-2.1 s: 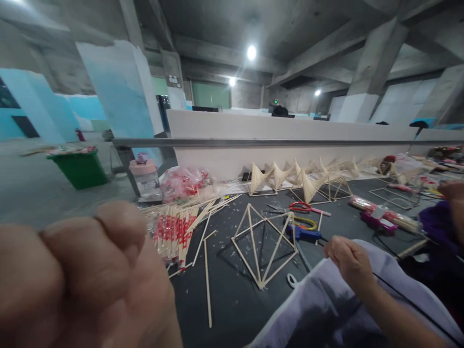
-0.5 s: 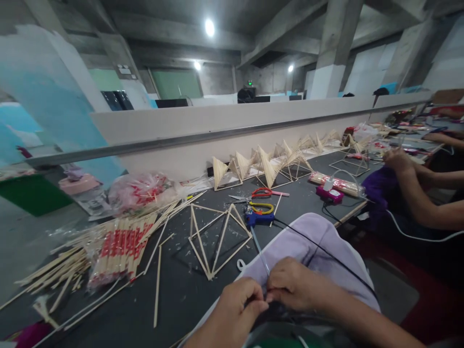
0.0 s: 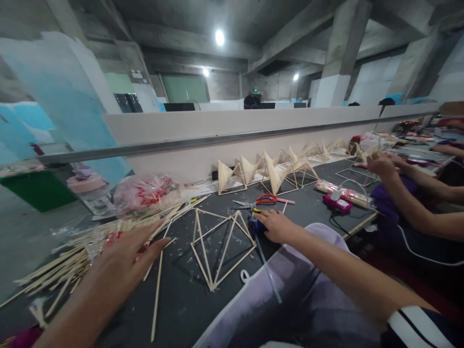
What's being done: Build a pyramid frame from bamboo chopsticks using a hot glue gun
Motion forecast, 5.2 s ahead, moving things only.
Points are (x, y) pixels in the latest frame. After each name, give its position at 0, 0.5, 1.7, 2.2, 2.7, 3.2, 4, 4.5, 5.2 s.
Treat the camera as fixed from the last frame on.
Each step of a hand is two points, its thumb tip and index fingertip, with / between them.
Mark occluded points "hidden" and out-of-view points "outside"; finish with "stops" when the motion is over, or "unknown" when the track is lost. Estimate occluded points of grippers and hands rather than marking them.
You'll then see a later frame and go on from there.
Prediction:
bamboo pyramid frame: (221, 246) (221, 246) (213, 240) (215, 241) (215, 242) (215, 241) (214, 240) (215, 240) (221, 244)
blue hot glue gun: (256, 226) (262, 220) (264, 194) (263, 195) (259, 195) (258, 195) (262, 201) (262, 197) (266, 205)
left hand: (167, 239)/(166, 222) (227, 228)/(226, 212) (221, 224)/(223, 215) (223, 225)/(224, 215) (223, 226)/(225, 215) (224, 226)/(225, 216) (225, 227)/(227, 217) (226, 227)/(227, 217) (229, 221)/(228, 212)
right hand: (269, 231)/(255, 216) (268, 226)/(259, 211) (257, 210)/(264, 211) (252, 210)/(262, 209) (252, 211)/(261, 211) (251, 210)/(261, 211) (255, 213)/(267, 213) (257, 213)/(269, 216) (268, 220)/(267, 206)

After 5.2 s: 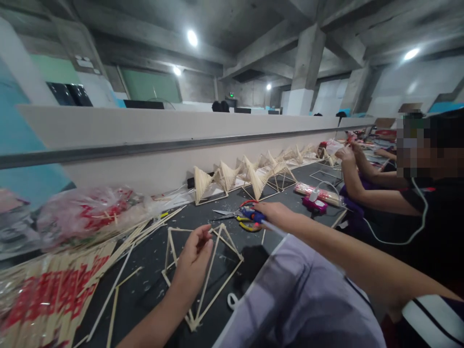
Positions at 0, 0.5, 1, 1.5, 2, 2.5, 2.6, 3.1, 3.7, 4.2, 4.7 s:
bamboo pyramid frame: (203, 269) (215, 266) (216, 261) (198, 276) (190, 278) (199, 269) (197, 271) (195, 270) stops
blue hot glue gun: (253, 215) (250, 226) (258, 234) stops
left hand: (213, 240)/(211, 228) (224, 242)/(218, 229) (188, 242)/(186, 231) (144, 239)/(171, 239) (134, 242)/(162, 243) (179, 257)/(178, 231) (202, 255)/(195, 229) (218, 246)/(204, 227) (222, 243)/(209, 224) (223, 245)/(210, 224) unknown
right hand: (257, 232)/(254, 216) (260, 235)/(248, 220) (237, 248)/(229, 223) (236, 255)/(227, 255) (232, 247)/(221, 246) (231, 244)/(221, 231) (231, 245)/(220, 231) (229, 245)/(218, 235) (230, 244)/(217, 239) (228, 243)/(216, 239) (229, 252)/(218, 235)

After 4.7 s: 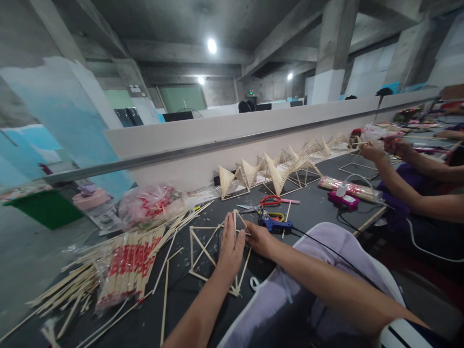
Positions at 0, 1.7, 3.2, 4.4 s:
right hand: (249, 240)/(239, 224) (251, 232)/(246, 210) (230, 225)/(226, 218) (235, 216)/(228, 216)

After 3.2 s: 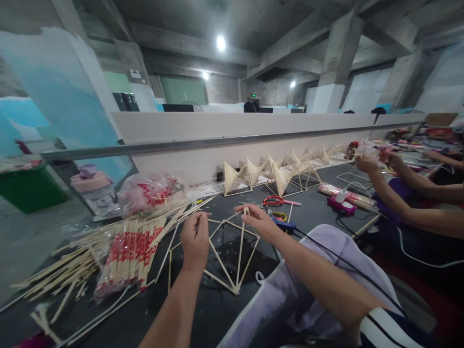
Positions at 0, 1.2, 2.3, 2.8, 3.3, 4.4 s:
left hand: (205, 217)/(209, 216) (206, 216)/(210, 216) (201, 216)/(208, 212) (186, 217)/(199, 211) (181, 216)/(189, 210) (194, 215)/(202, 212)
right hand: (243, 217)/(238, 211) (248, 209)/(239, 208) (248, 209)/(240, 209) (249, 217)/(243, 209) (284, 265)/(291, 284) (288, 240)/(284, 245)

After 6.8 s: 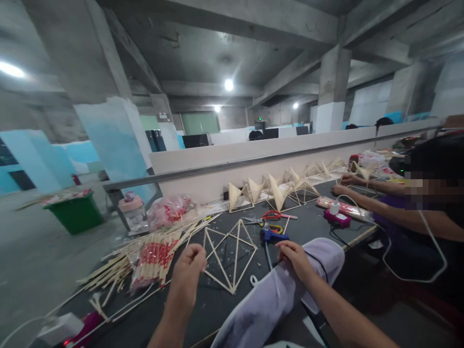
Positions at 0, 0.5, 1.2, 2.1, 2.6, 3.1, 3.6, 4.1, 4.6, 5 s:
left hand: (204, 251)/(203, 257) (205, 259)/(203, 255) (204, 259)/(205, 256) (203, 258)/(204, 258) (204, 259)/(205, 259) (203, 258)/(204, 260) (204, 258)/(205, 259) (202, 272)/(202, 260) (186, 259)/(182, 263) (174, 279)/(174, 278)
right hand: (281, 246)/(277, 247) (276, 237)/(273, 231) (250, 243)/(247, 243) (250, 241)/(246, 242) (249, 240)/(246, 244) (249, 240)/(249, 247) (249, 239)/(249, 246) (259, 240)/(253, 232) (259, 240)/(251, 235) (260, 236)/(254, 232)

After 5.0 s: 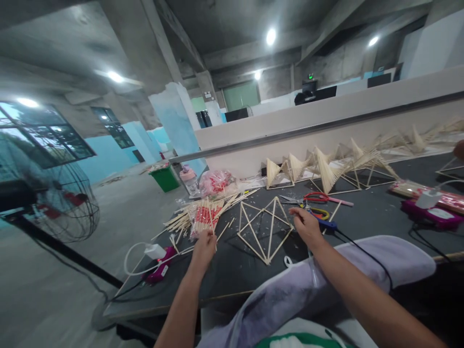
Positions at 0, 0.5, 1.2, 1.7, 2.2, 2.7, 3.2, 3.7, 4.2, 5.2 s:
bamboo pyramid frame: (264, 228) (264, 228) (264, 228) (264, 228) (264, 228) (264, 228) (264, 228) (264, 222) (259, 213) (258, 213)
single bamboo chopstick: (212, 227) (210, 246) (208, 244) (212, 244) (237, 304) (208, 259) (216, 250) (223, 243) (223, 243) (214, 236)
lavender cloth: (308, 288) (308, 288) (308, 288) (308, 288) (296, 286) (271, 288) (268, 278) (267, 271) (268, 271) (270, 263)
left hand: (215, 237)/(216, 236) (215, 250)/(214, 250) (214, 248)/(212, 245) (219, 247)/(217, 249) (231, 324)/(229, 315) (194, 276)/(199, 265) unknown
right hand: (297, 216)/(290, 211) (297, 212)/(293, 208) (296, 209)/(292, 207) (299, 209)/(294, 208) (296, 214)/(292, 213) (295, 215)/(291, 214) (319, 222)/(312, 220) (290, 221)/(287, 219) (284, 210)/(282, 212) (327, 237)/(323, 235)

